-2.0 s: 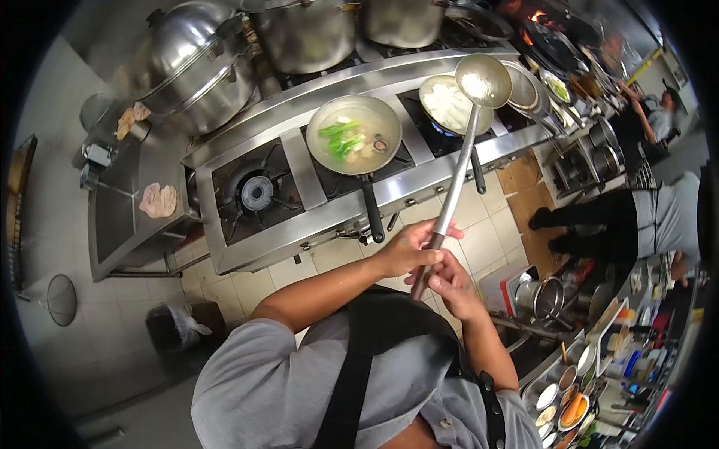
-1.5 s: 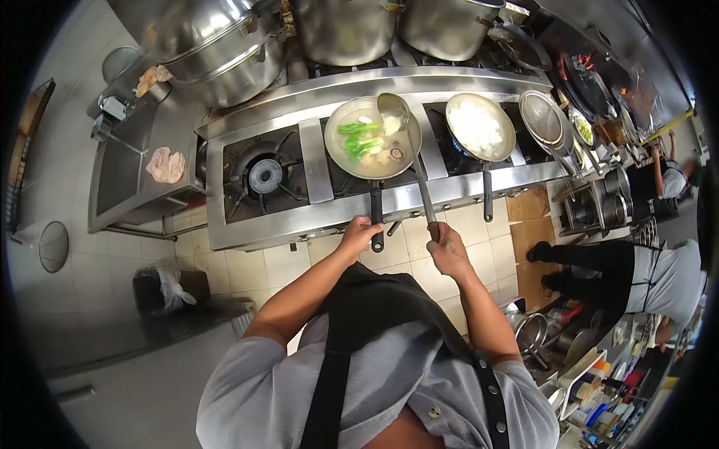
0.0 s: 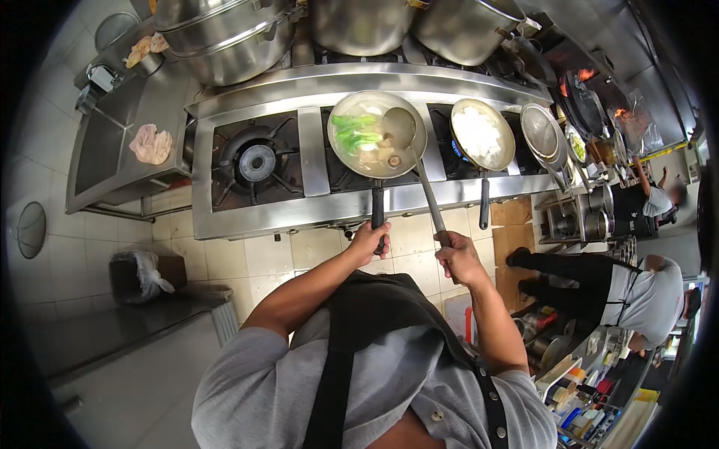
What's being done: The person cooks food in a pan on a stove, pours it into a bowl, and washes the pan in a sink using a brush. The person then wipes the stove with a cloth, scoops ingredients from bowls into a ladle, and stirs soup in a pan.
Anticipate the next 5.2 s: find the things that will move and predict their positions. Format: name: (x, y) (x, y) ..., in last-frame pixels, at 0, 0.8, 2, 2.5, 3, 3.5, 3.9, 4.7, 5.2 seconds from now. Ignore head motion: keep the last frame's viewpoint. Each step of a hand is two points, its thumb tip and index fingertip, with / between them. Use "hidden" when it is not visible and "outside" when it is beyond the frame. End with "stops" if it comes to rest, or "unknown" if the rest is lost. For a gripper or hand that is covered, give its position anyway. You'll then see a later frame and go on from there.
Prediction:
long-handled steel ladle: (422, 177) (429, 177) (413, 165) (382, 187) (409, 177) (530, 153) (585, 264) (577, 350) (578, 351)
squeeze bottle of brown sauce: hidden hidden hidden hidden hidden hidden (569, 401) (580, 380) (576, 386)
left hand: (390, 224)/(385, 231) (382, 224)/(379, 230) (351, 243)/(352, 245) (350, 246)/(351, 244) (366, 250)/(368, 240) (484, 252)/(482, 237) (553, 304)/(551, 294) (564, 356)/(561, 354) (565, 358)/(561, 355)
right hand: (439, 255)/(434, 242) (457, 255)/(452, 249) (418, 250)/(421, 243) (399, 258)/(392, 241) (413, 275)/(418, 259) (511, 301)/(519, 282) (569, 390)/(566, 404) (577, 363)/(581, 356) (570, 373)/(581, 362)

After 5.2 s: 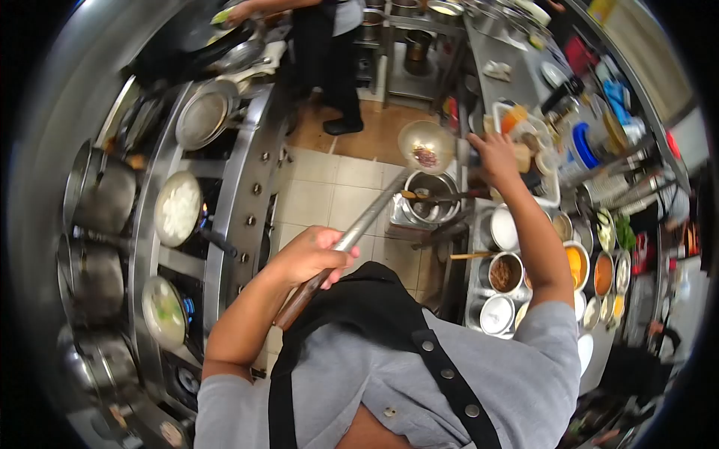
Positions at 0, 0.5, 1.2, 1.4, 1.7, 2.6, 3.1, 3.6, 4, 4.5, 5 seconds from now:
long-handled steel ladle: (376, 208) (273, 252) (175, 330) (172, 333) (179, 318) (167, 327) (169, 365) (150, 360) (129, 346) (61, 253) (62, 283)
squeeze bottle of brown sauce: (515, 156) (535, 161) hidden hidden hidden hidden hidden hidden hidden hidden hidden
left hand: (350, 261)/(354, 256) (264, 306)/(275, 297) (191, 358)/(193, 353) (190, 362)/(191, 351) (202, 367)/(202, 366) (211, 374)/(217, 370) (210, 420)/(215, 417) (272, 441)/(274, 438) (251, 440)/(255, 438) (260, 439)/(259, 440) (261, 441)/(262, 442)
right hand: (485, 160)/(473, 136) (516, 166)/(525, 154) (194, 369)/(199, 365) (195, 378)/(195, 373) (208, 349)/(205, 343) (195, 358)/(195, 354) (192, 394)/(190, 385) (195, 402)/(191, 394) (171, 393)/(170, 391) (66, 281)/(69, 275) (67, 313)/(63, 297)

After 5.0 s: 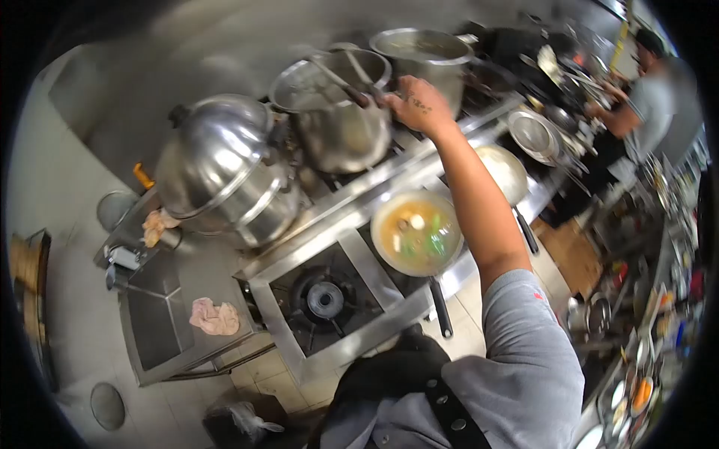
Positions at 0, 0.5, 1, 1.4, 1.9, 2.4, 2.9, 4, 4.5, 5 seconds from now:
left hand: (330, 410)/(326, 411) (325, 399)/(321, 399) (371, 388)/(369, 384) outside outside outside stops
right hand: (392, 100)/(404, 87) (501, 369)/(499, 372) outside outside outside outside outside outside outside outside

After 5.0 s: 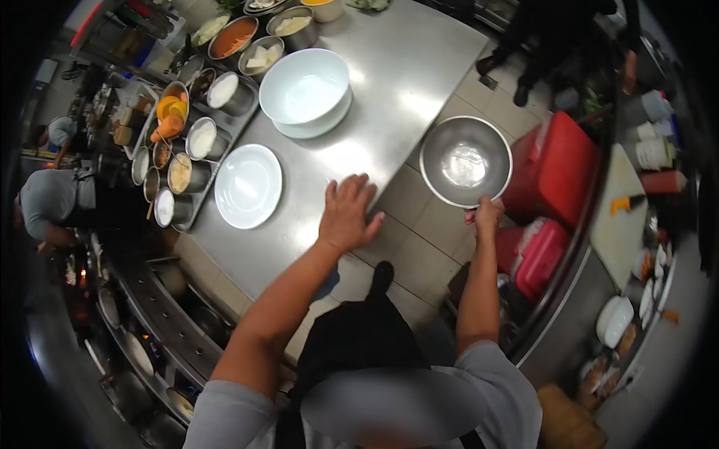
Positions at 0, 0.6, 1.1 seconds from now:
steel mixing bowl: (465, 162) (243, 318) (251, 400)
left hand: (378, 215)/(372, 188) (240, 360)/(239, 356) (275, 418)/(277, 408)
right hand: (481, 195)/(478, 192) (273, 301)/(284, 288) (189, 61)/(201, 59)

